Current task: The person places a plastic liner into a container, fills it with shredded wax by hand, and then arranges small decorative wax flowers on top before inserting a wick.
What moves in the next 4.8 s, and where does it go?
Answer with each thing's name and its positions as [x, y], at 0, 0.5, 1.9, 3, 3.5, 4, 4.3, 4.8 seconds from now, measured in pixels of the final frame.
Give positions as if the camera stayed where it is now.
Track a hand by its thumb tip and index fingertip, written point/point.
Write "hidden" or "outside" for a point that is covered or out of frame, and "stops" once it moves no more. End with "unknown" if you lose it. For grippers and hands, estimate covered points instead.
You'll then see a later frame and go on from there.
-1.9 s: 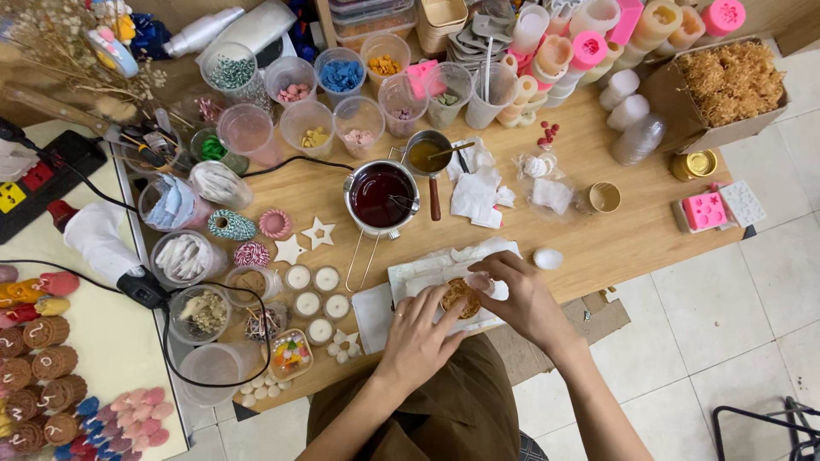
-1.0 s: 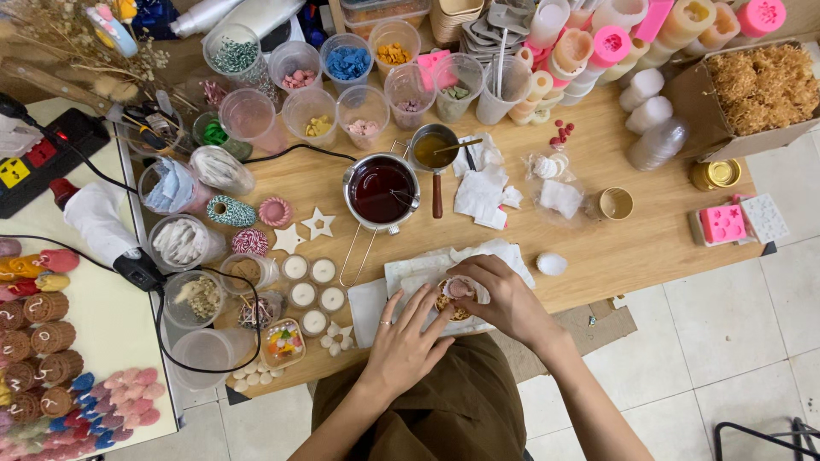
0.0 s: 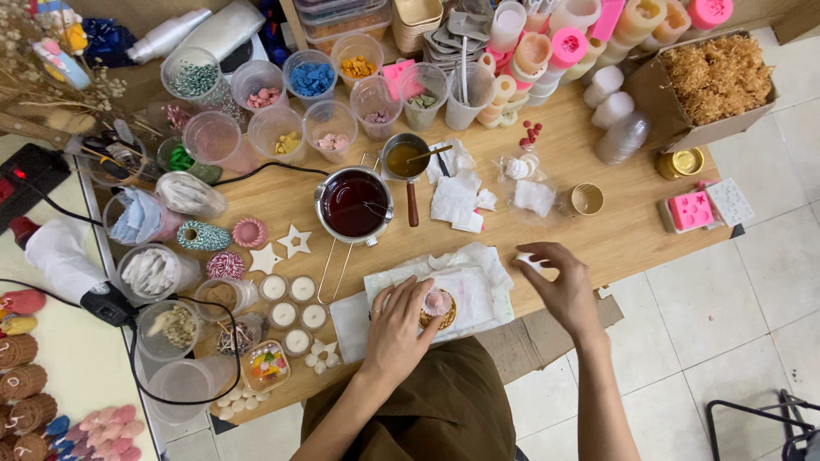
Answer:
white fluted paper liner: [528, 262] [528, 264] [199, 433] outside outside outside [245, 417] [415, 316]
small pink wax piece: hidden hidden hidden outside outside outside [246, 420] [415, 316]
left hand: [439, 315]/[427, 279] [441, 317]/[425, 277] [177, 435]/[214, 390] outside outside [152, 452]/[179, 421] [244, 402]/[267, 367] [394, 318]/[412, 302]
right hand: [516, 270]/[521, 251] [517, 274]/[537, 248] [191, 437]/[193, 420] outside outside outside [228, 460]/[186, 415] [421, 327]/[416, 299]

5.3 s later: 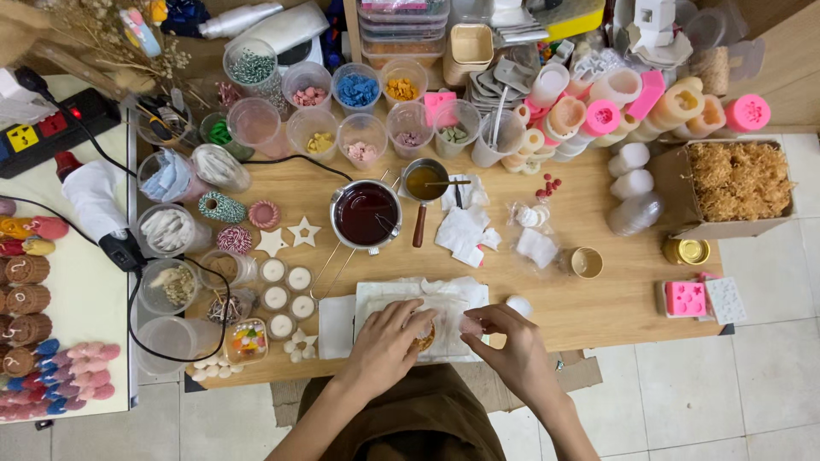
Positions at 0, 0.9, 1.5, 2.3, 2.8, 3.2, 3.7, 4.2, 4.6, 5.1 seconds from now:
white fluted paper liner: [471, 327] [463, 374] [452, 334] [435, 320] [438, 329] [435, 325] [435, 320] [439, 325] [434, 317] [434, 317]
small pink wax piece: [471, 327] [456, 394] [445, 350] [434, 334] stops
left hand: [415, 347]/[429, 309] [422, 340]/[429, 327] [411, 339]/[413, 316] [418, 337]/[409, 309] [414, 354]/[410, 317] [414, 349]/[415, 315] [418, 336]/[419, 316] [418, 338]/[418, 308] [402, 351]/[399, 316] [377, 380]/[370, 348]
right hand: [467, 339]/[471, 315] [454, 402]/[461, 381] [442, 358]/[453, 340] [433, 340]/[443, 319] [436, 360]/[444, 330] [441, 348]/[442, 331] [438, 343]/[442, 326] [452, 345]/[460, 324] [507, 335]/[530, 308] [508, 322]/[524, 322]

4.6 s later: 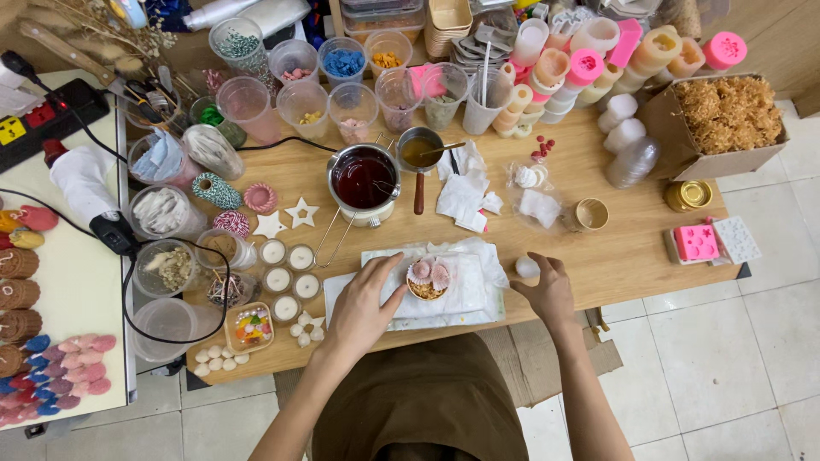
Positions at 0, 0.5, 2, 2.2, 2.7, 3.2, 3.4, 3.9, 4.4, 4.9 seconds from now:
white fluted paper liner: [527, 266] [525, 263] [257, 324] [172, 365] [108, 412] [93, 403] [89, 401] [101, 374] [249, 316] [398, 343]
small pink wax piece: hidden hidden hidden hidden hidden [28, 358] outside [52, 398] [250, 317] [398, 340]
left hand: [406, 287]/[399, 254] [384, 319]/[373, 288] [221, 346]/[249, 306] [157, 384]/[178, 341] [75, 446]/[92, 405] [64, 439]/[77, 402] [61, 435]/[74, 399] [111, 388]/[126, 352] [241, 324]/[262, 295] [384, 344]/[399, 326]
right hand: [513, 282]/[533, 252] [513, 272]/[529, 269] [271, 351]/[246, 344] [170, 393]/[137, 392] outside [18, 359]/[17, 350] outside [53, 401]/[39, 395] [239, 357]/[207, 303] [383, 368]/[398, 319]

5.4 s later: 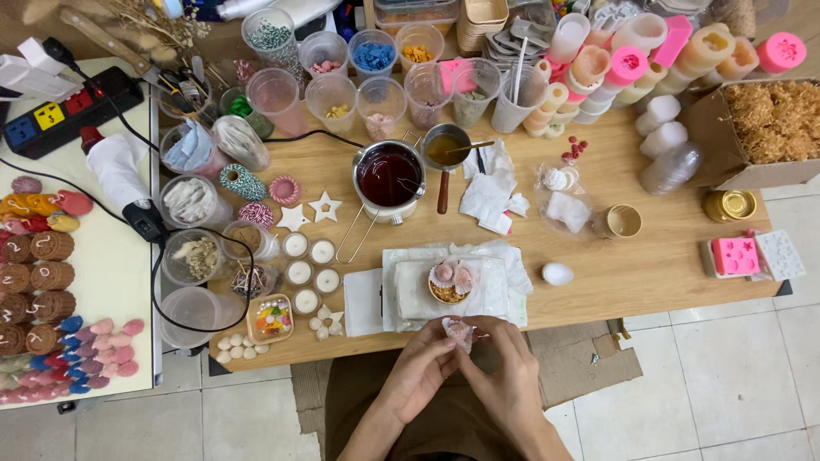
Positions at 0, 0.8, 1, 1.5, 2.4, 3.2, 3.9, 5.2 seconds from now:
white fluted paper liner: [457, 334] [479, 327] [478, 325] [460, 310] [450, 291] stops
small pink wax piece: [457, 334] [477, 326] [475, 323] [456, 310] [450, 291] [450, 289] [446, 287] hidden
left hand: [449, 339]/[457, 320] [450, 287]/[460, 251] [448, 284]/[456, 258] [445, 277]/[457, 259] [449, 274]/[459, 261] [420, 277]/[430, 260] [435, 277]/[442, 267] [450, 287]/[445, 259]
right hand: [460, 348]/[470, 318] [474, 337]/[484, 308] [473, 336]/[483, 307] [461, 322]/[466, 295] [451, 305]/[457, 278] [462, 311]/[465, 297] [454, 304]/[454, 292] [477, 310]/[478, 294]

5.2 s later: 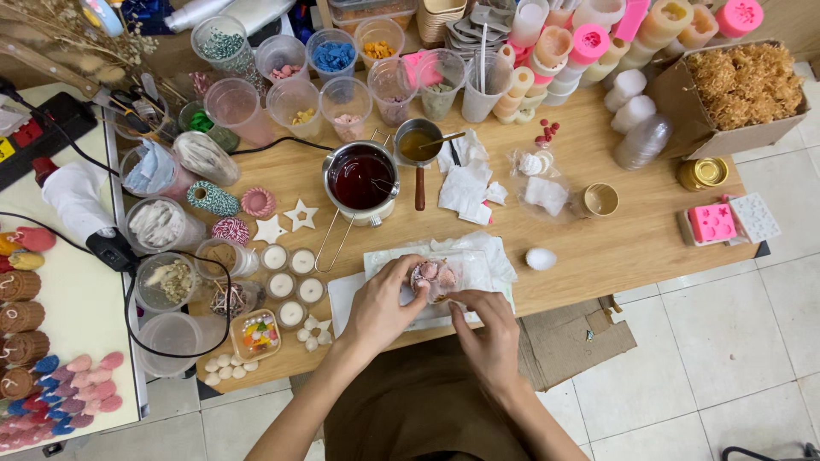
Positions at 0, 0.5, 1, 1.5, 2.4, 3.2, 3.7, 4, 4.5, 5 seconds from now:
white fluted paper liner: hidden hidden [535, 254] [377, 295] outside [92, 420] [197, 376] [307, 362] [446, 355] [496, 304]
small pink wax piece: hidden hidden hidden hidden outside [68, 428] [198, 380] [308, 364] [447, 356] [496, 304]
left hand: [426, 286]/[419, 258] [408, 297]/[385, 259] [380, 313]/[359, 283] [277, 336]/[308, 308] outside/[87, 460] outside/[88, 409] [201, 385]/[222, 346] [303, 366]/[319, 326] [433, 361]/[439, 329] [420, 325]/[406, 245]
right hand: [455, 307]/[454, 291] [542, 264]/[560, 255] [555, 251]/[563, 252] [389, 279]/[391, 264] [10, 422]/[1, 415] [73, 414]/[67, 407] [189, 398]/[169, 386] [295, 409]/[283, 347] [445, 368]/[448, 340] [496, 315]/[495, 296]

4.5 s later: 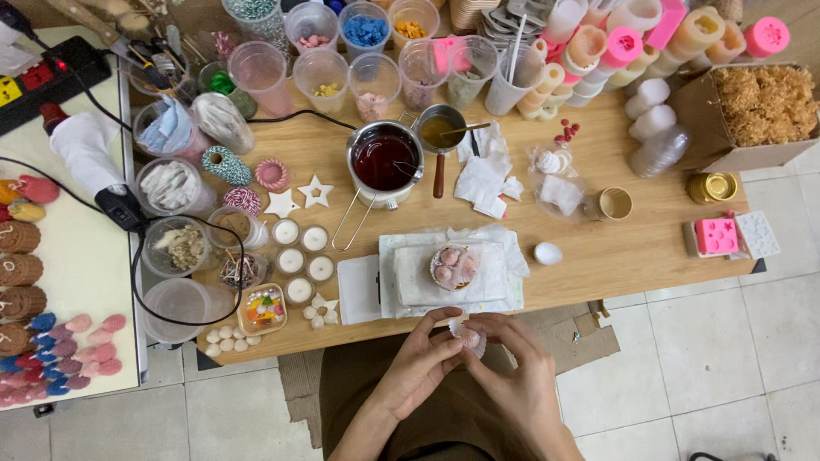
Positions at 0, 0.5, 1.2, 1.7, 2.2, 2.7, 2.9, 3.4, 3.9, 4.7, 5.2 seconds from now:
small paper cup of golden shreds: [454, 269] [450, 274] [459, 289] stops
white paper liner with pink wax piece: [448, 256] [453, 260] [455, 295] stops
white fluted paper liner: [468, 264] [472, 268] [462, 275] [461, 274] [460, 276] [459, 273] [459, 271] [458, 269] [452, 272] hidden hidden
white fluted paper liner: [443, 275] [447, 278] [476, 294] [474, 292] [474, 292] [474, 292] [474, 292] [474, 292] [474, 292] [474, 292] [465, 296]
white fluted paper liner: [468, 337] [515, 292] [515, 268] [509, 263] [505, 265] [500, 263] [496, 261] [489, 260] stops
small pink wax piece: [466, 264] [471, 268] [461, 275] [460, 275] [458, 276] [458, 273] [457, 271] [458, 270] [451, 273] hidden hidden
small pink wax piece: [443, 274] [447, 277] [476, 294] [474, 292] [474, 292] [474, 292] [474, 292] [474, 292] [474, 292] [474, 292] [465, 296]
small pink wax piece: [469, 338] [515, 292] [515, 269] [509, 263] [505, 265] [500, 263] [496, 261] [489, 260] stops
left hand: [455, 341]/[459, 312] [440, 306]/[435, 225] [453, 324]/[424, 262] [461, 267]/[458, 261] [448, 273]/[453, 264] [442, 271]/[438, 265] [441, 271]/[438, 264] [463, 285]/[474, 239] [456, 284]/[462, 244] [466, 314]/[462, 280] [454, 312]/[455, 278]
right hand: [468, 349]/[473, 322] [515, 303]/[514, 285] [510, 274]/[509, 259] [501, 269]/[507, 247] [498, 272]/[504, 249] [492, 268]/[498, 247] [488, 268]/[493, 246] [481, 269]/[486, 247] [483, 269]/[486, 248] stops

